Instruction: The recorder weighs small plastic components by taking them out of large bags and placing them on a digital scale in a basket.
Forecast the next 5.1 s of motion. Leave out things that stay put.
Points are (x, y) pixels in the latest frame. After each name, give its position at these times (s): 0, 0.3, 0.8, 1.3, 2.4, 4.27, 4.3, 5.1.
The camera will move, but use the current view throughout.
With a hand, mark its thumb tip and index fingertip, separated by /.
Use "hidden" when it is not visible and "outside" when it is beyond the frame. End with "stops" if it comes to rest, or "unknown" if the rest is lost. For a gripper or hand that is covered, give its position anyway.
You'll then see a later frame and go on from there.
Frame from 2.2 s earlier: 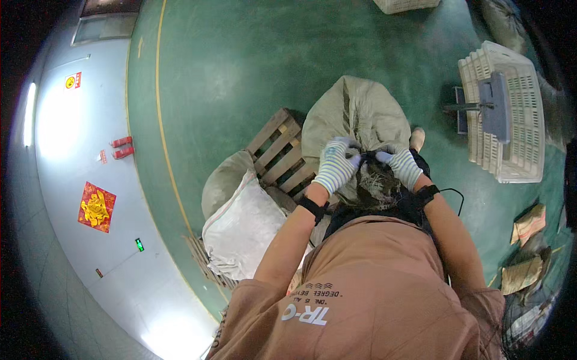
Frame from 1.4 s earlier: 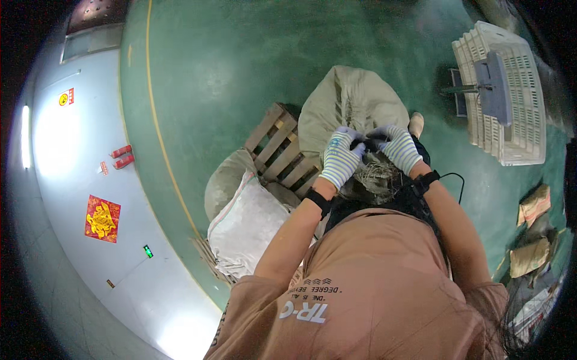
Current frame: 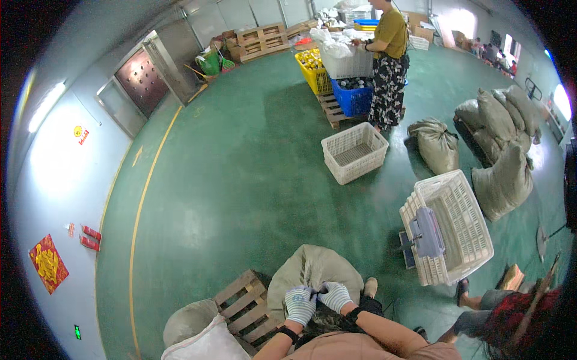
black tie strip: (317, 292) (317, 292) (311, 296) (311, 295) (302, 297) (306, 293) stops
left hand: (315, 295)/(311, 294) (315, 297)/(311, 293) (309, 296)/(307, 294) (308, 296)/(305, 291) (301, 297)/(295, 297) (303, 292)/(303, 292) (303, 292)/(304, 292) (306, 299)/(307, 290)

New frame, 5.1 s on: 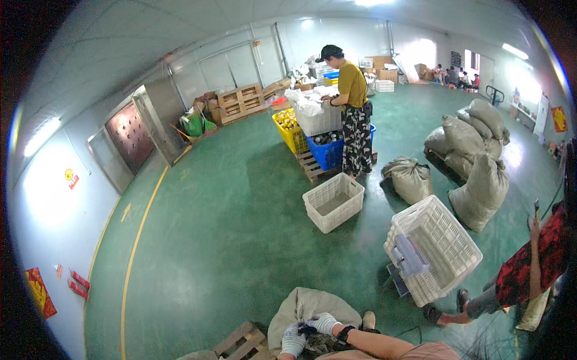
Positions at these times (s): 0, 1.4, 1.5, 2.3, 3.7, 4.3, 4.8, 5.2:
black tie strip: (307, 329) (317, 331) (316, 332) (320, 327) (317, 329) (323, 330) (318, 328) (316, 330)
left hand: (304, 332)/(304, 324) (314, 334)/(309, 331) (315, 336)/(311, 328) (319, 332)/(312, 329) (319, 329)/(312, 329) (321, 335)/(315, 331) (316, 330)/(312, 327) (315, 331)/(310, 330)
right hand: (307, 324)/(311, 320) (325, 335)/(325, 334) (323, 334)/(322, 333) (324, 325)/(326, 321) (323, 331)/(324, 324) (327, 327)/(329, 325) (319, 330)/(324, 325) (317, 330)/(323, 325)

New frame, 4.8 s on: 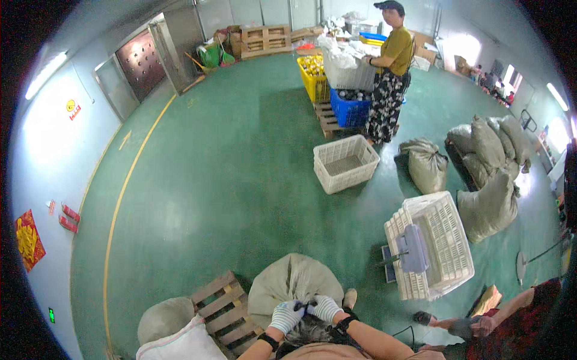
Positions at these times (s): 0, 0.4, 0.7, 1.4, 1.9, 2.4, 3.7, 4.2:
green woven sack: (295, 288) (296, 287) (295, 284) (313, 278) (312, 281) (312, 288) (292, 291) (294, 289)

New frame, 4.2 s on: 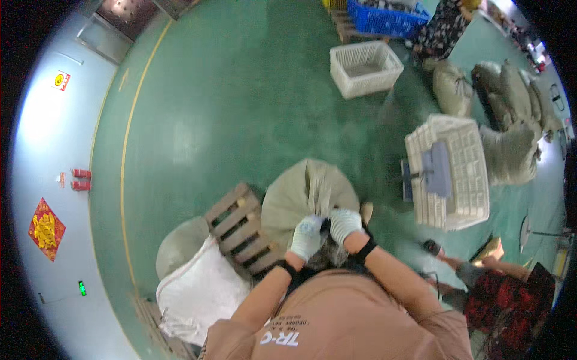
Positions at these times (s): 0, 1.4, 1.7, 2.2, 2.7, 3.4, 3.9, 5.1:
green woven sack: (311, 200) (311, 200) (312, 201) (307, 205) (308, 205) (308, 205) (308, 206) (309, 211)
black tie strip: (325, 225) (324, 220) (322, 223) (328, 221) (325, 222) (324, 223) (327, 218) (331, 237)
left hand: (326, 231)/(326, 218) (325, 224)/(319, 217) (323, 220)/(317, 214) (325, 223)/(316, 219) (326, 225)/(318, 220) (325, 223)/(314, 221) (317, 214)/(318, 219) (322, 249)/(316, 242)
right hand: (334, 218)/(333, 220) (327, 222)/(333, 219) (329, 225)/(333, 220) (336, 222)/(339, 217) (333, 227)/(337, 219) (331, 228)/(334, 221) (340, 215)/(340, 210) (334, 234)/(331, 227)

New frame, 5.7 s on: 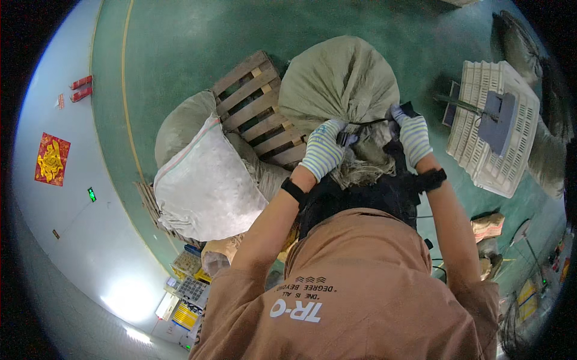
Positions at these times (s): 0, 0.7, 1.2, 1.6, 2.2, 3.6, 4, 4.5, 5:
green woven sack: (341, 94) (338, 90) (334, 96) (331, 97) (324, 106) (349, 99) (347, 88) (358, 95) (348, 92)
black tie strip: (374, 121) (367, 135) hidden hidden hidden hidden (292, 57) stops
left hand: (350, 138)/(344, 124) (347, 138)/(348, 126) (363, 150)/(355, 144) (361, 144)/(353, 131) (351, 145)/(347, 127) (307, 160)/(316, 162) (285, 216)/(286, 216) (287, 135)/(289, 130) (339, 134)/(341, 129)
right hand: (387, 114)/(388, 111) (368, 133)/(378, 127) (365, 136)/(365, 129) (375, 122)/(372, 107) (359, 131)/(357, 125) (469, 99)/(462, 91) (474, 149)/(469, 142) (432, 86)/(429, 82) (410, 41)/(411, 39)

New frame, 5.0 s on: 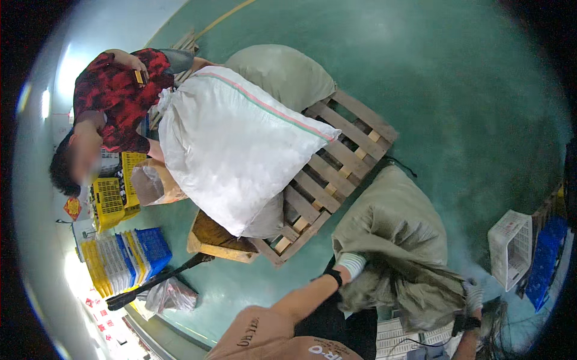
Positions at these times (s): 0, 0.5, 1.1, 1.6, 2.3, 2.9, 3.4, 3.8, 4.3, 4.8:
green woven sack: (397, 245) (395, 247) (385, 246) (377, 252) stops
white woven sack with red-green stripe: (238, 144) (238, 144) (233, 140) (232, 144) (245, 149) (294, 171) (310, 170) (319, 166) (329, 165) (332, 169)
left hand: (362, 263)/(365, 260) (363, 243)/(367, 238) (221, 180)/(205, 168) (203, 196)/(201, 189) (201, 203)/(213, 197) (293, 215)/(301, 215) (259, 219)/(251, 212) (272, 188)/(265, 184) (286, 211)/(284, 199) (241, 209)/(242, 200)
right hand: (463, 283)/(464, 281) (475, 258)/(478, 251) (395, 299)/(394, 290) (292, 146)/(301, 119) (307, 117)/(311, 107) (327, 142)/(327, 115) (353, 139)/(349, 120) (393, 172)/(395, 161) (381, 283)/(383, 281) (411, 324)/(412, 326)

